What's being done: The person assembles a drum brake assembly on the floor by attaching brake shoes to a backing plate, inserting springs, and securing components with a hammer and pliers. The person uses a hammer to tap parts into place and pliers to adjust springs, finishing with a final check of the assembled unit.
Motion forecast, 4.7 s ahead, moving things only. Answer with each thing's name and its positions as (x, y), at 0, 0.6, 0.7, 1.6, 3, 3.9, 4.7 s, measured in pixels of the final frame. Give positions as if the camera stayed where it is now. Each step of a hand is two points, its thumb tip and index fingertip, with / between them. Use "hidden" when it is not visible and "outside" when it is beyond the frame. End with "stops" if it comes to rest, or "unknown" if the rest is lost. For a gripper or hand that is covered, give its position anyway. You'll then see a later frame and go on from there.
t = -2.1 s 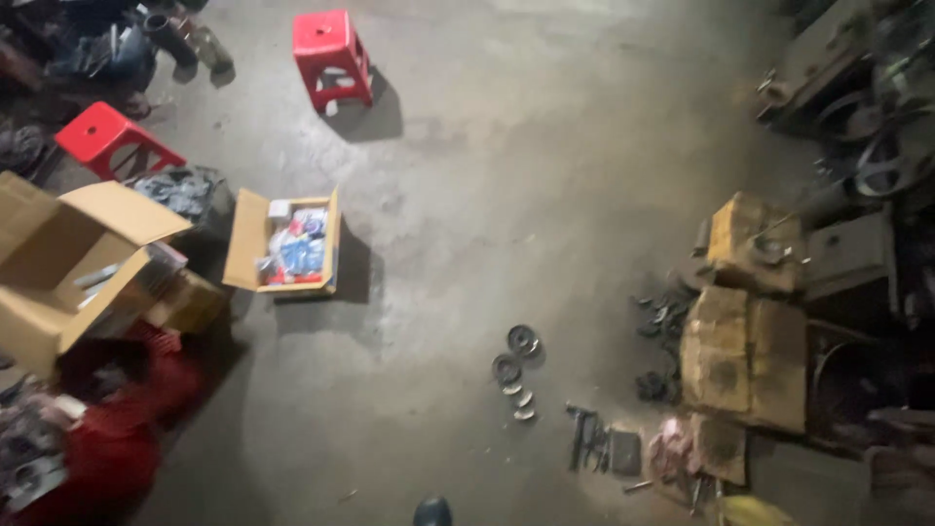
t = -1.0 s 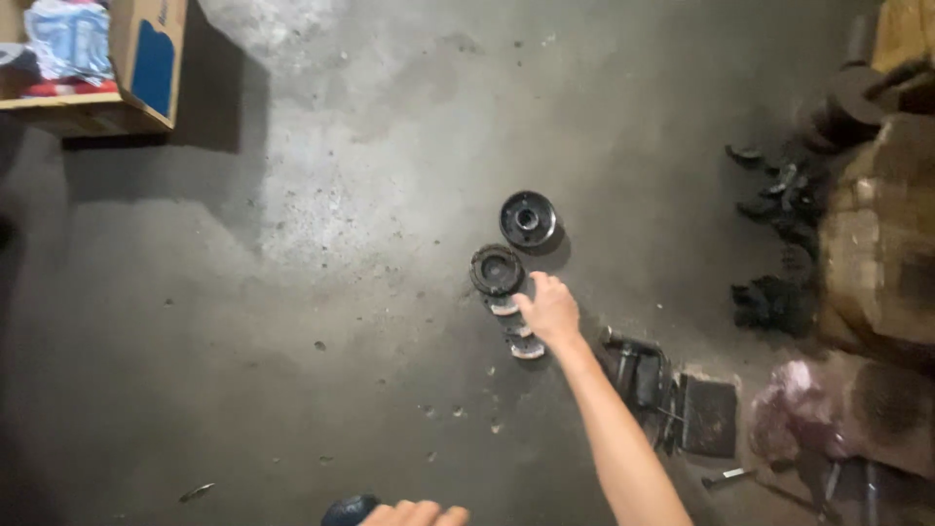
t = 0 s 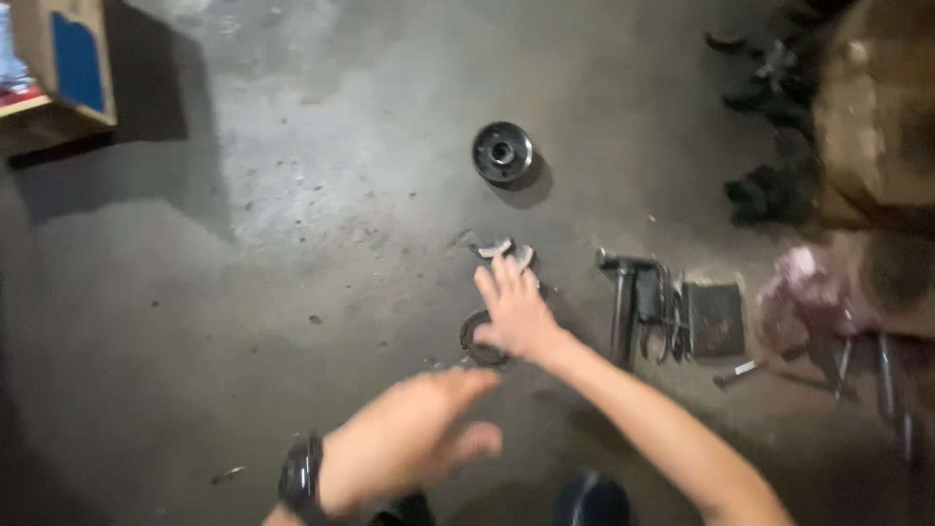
black-handled pry tool: (649, 295) (649, 295) (649, 295) (537, 398) (504, 351) (506, 348) (550, 330)
left hand: (479, 440)/(475, 377) (457, 357)/(460, 343) (453, 362)/(453, 356) (474, 345)/(489, 311) (485, 376)/(470, 313) (479, 379)/(481, 319) (493, 340)/(495, 326)
right hand: (484, 335)/(486, 271) (633, 293)/(643, 274) (630, 285)/(644, 266) (557, 425)/(566, 402) (508, 362)/(507, 342) (508, 358)/(507, 337) (516, 365)/(509, 348)

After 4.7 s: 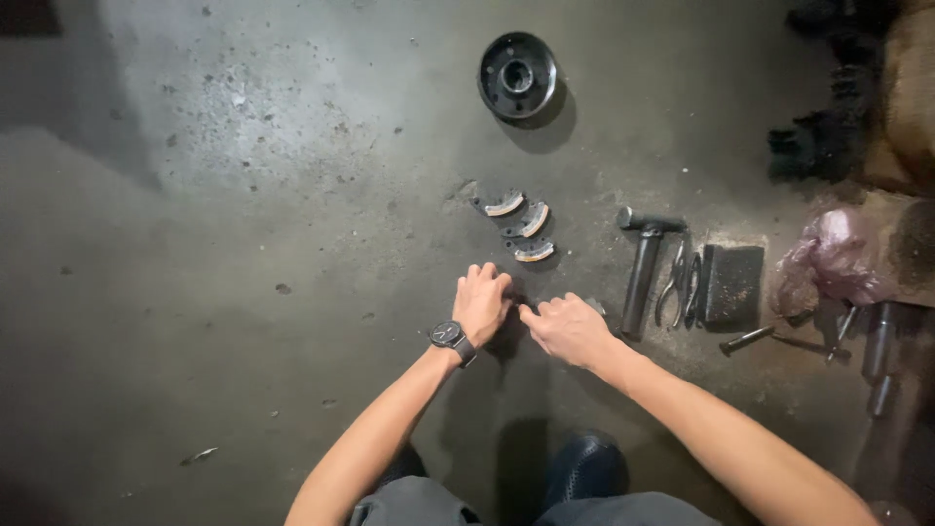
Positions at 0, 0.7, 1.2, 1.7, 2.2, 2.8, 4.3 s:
black-handled pry tool: (592, 308) (552, 310) (559, 334) (557, 327) (540, 329) (526, 316) hidden
left hand: (506, 302)/(508, 286) (504, 310)/(508, 301) (493, 308)/(500, 297) (493, 321)/(507, 281) (496, 349)/(477, 285) (494, 350)/(487, 289) (497, 307)/(498, 300)
right hand: (533, 330)/(525, 311) (545, 312)/(541, 302) (553, 338)/(552, 325) (547, 328)/(547, 315) (533, 329)/(535, 309) (519, 325)/(519, 306) (525, 329)/(515, 313)

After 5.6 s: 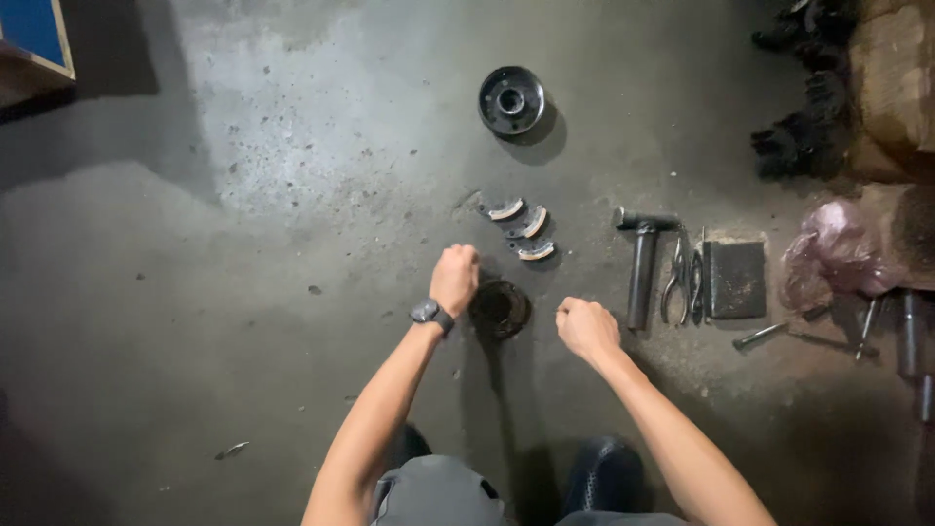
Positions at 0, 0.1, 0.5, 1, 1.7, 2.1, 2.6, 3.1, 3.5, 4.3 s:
metal hammer: (643, 263) (643, 263) (643, 263) (643, 263) (643, 263) (643, 263) (643, 263) (643, 263) (643, 263) (600, 297)
black-handled pry tool: hidden hidden hidden (593, 311) (589, 300) (587, 288) (577, 297) (567, 305) (595, 350) (595, 350)
left hand: (475, 273)/(477, 270) (464, 263)/(465, 260) (508, 337)/(514, 274) (508, 336)/(488, 271) (513, 325)/(497, 272) (511, 290)/(511, 280) (508, 292)/(509, 284) (508, 292)/(512, 279) (505, 294)/(508, 287) (496, 313)/(477, 256)
right hand: (560, 315)/(559, 315) (560, 313)/(560, 312) (561, 312)/(562, 308) (532, 305)/(531, 287) (530, 306)/(526, 288) (534, 307)/(527, 291) (528, 303)/(530, 301) (557, 308)/(551, 308) (610, 307)/(626, 291) (594, 325)/(600, 324)

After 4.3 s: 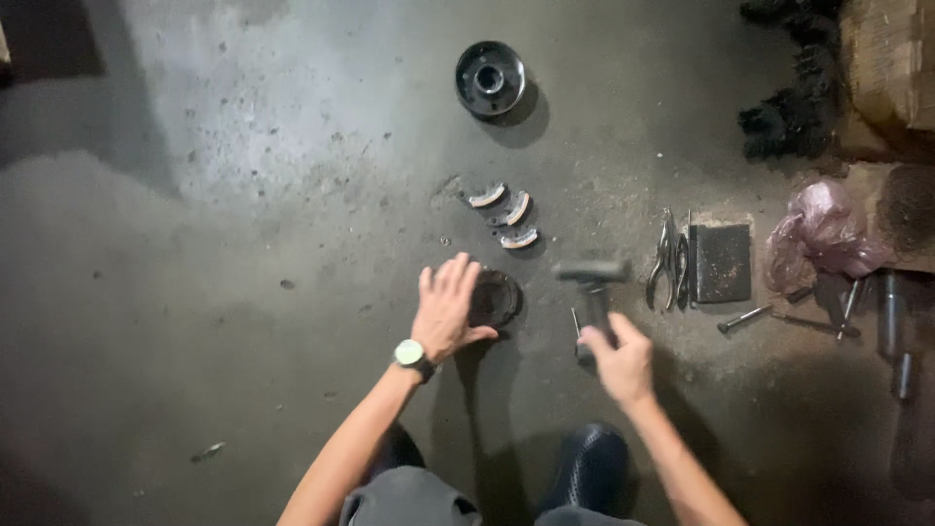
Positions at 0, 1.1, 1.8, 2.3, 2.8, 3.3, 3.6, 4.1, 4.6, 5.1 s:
round black backing plate: (491, 300) (486, 305) (469, 311) (474, 296) (479, 301) (514, 261) (474, 295) (479, 297) (488, 310) (445, 304)
metal hammer: (596, 301) (559, 318) (555, 324) (552, 317) (499, 315) (522, 287) (587, 258) (633, 240) stops
thin metal retaining ring: (492, 298) (503, 288) (442, 252) (446, 236) stops
left hand: (488, 318)/(467, 260) (496, 292)/(479, 270) (430, 246)/(427, 242) (482, 329)/(458, 266) (495, 324)/(473, 255) (522, 290)/(493, 217) (480, 313)/(460, 257) (464, 296)/(462, 266) (469, 314)/(480, 297) (435, 299)/(438, 289)
right hand: (590, 328)/(596, 327) (558, 344)/(564, 327) (558, 349)/(565, 329) (551, 341)/(558, 325) (514, 338)/(518, 314) (535, 312)/(547, 287) (591, 284)/(607, 261) (534, 296)/(538, 277) (514, 315)/(512, 286) (472, 308)/(472, 291)

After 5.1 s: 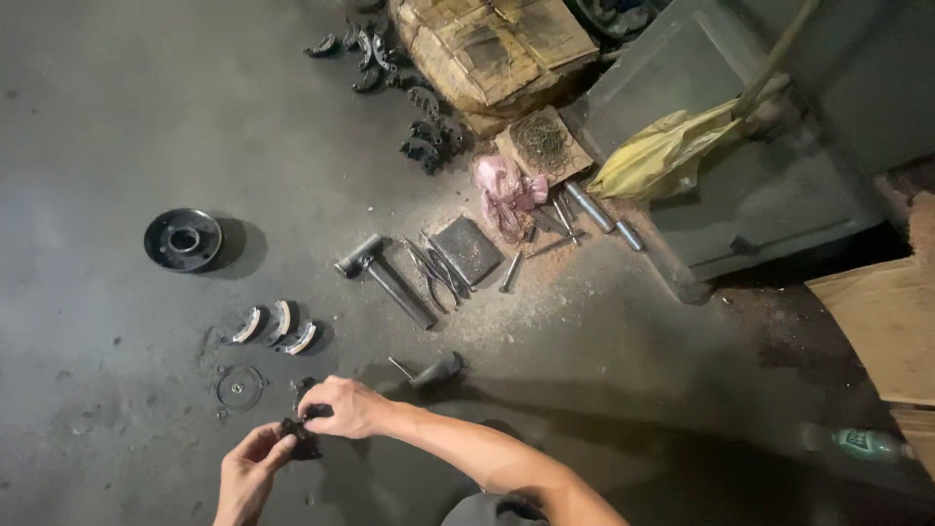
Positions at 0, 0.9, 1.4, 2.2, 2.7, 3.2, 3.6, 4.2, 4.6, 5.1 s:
round black backing plate: (301, 437) (303, 394) (323, 395) (343, 392) (343, 394) (333, 396) (347, 394) stops
worn dark brake shoe: (307, 397) (354, 344) stops
worn dark brake shoe: hidden hidden (304, 432) (253, 463) stops
worn dark brake shoe: hidden hidden hidden (321, 384) (322, 386) (318, 387) (326, 389) (339, 417) (334, 422) (317, 405)
thin metal pick tool: hidden hidden hidden hidden hidden (451, 271) (451, 271) (443, 238) (463, 241) (416, 265)
left hand: (288, 440)/(289, 428) (271, 409)/(277, 397) (291, 417)/(289, 409) (331, 410)/(333, 395) (314, 406)/(311, 389) (311, 406)/(309, 391) (318, 412)/(314, 394) (323, 413)/(322, 388) (319, 416)/(319, 393) (295, 416)/(296, 390)
right hand: (309, 428)/(302, 413) (315, 380)/(324, 395) (332, 405)/(337, 400) (345, 380)/(346, 376) (356, 359)/(356, 355) (331, 406)/(331, 402) (359, 359)/(363, 360) (442, 232)/(444, 229) (460, 239)/(463, 234) (422, 262)/(422, 264)

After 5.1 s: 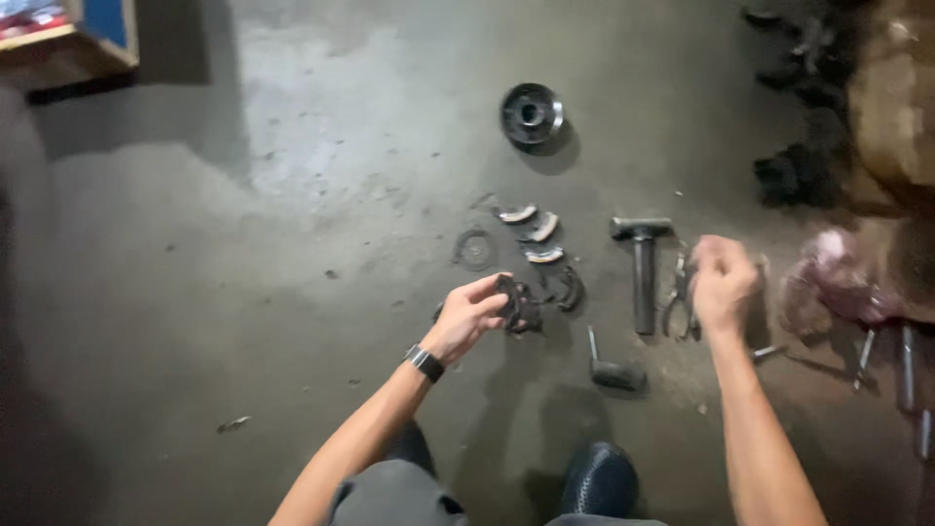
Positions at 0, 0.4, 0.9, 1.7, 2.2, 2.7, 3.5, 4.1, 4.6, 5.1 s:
worn dark brake shoe: (570, 288) (570, 288) (570, 288) (570, 288) (570, 288) (570, 288) (570, 288) (570, 288) (576, 305) (524, 289)
worn dark brake shoe: (440, 311) (440, 311) (440, 311) (440, 311) (467, 294) (493, 289) (449, 288) (422, 257) (415, 268) (415, 268)
worn dark brake shoe: (507, 298) (498, 292) (511, 306) (427, 256) (410, 224) stops
thin metal pick tool: (695, 259) (512, 302) (518, 309) (558, 290) (565, 263) (504, 296) (577, 285) (605, 265) (593, 292) (551, 296)
left hand: (501, 297)/(510, 277) (496, 293)/(506, 271) (498, 304)/(506, 281) (435, 270)/(436, 257) (468, 298)/(467, 288) (492, 293)/(507, 273) (459, 300)/(450, 286) (462, 272)/(457, 256) (502, 308)/(501, 298) (525, 290)/(538, 290)
right hand: (692, 258)/(689, 259) (537, 309)/(535, 294) (526, 312)/(530, 304) (560, 295)/(574, 296) (574, 274)/(576, 265) (516, 299)/(517, 290) (562, 295)/(576, 292) (606, 269)/(608, 265) (588, 300)/(602, 299) (576, 286)/(560, 290)

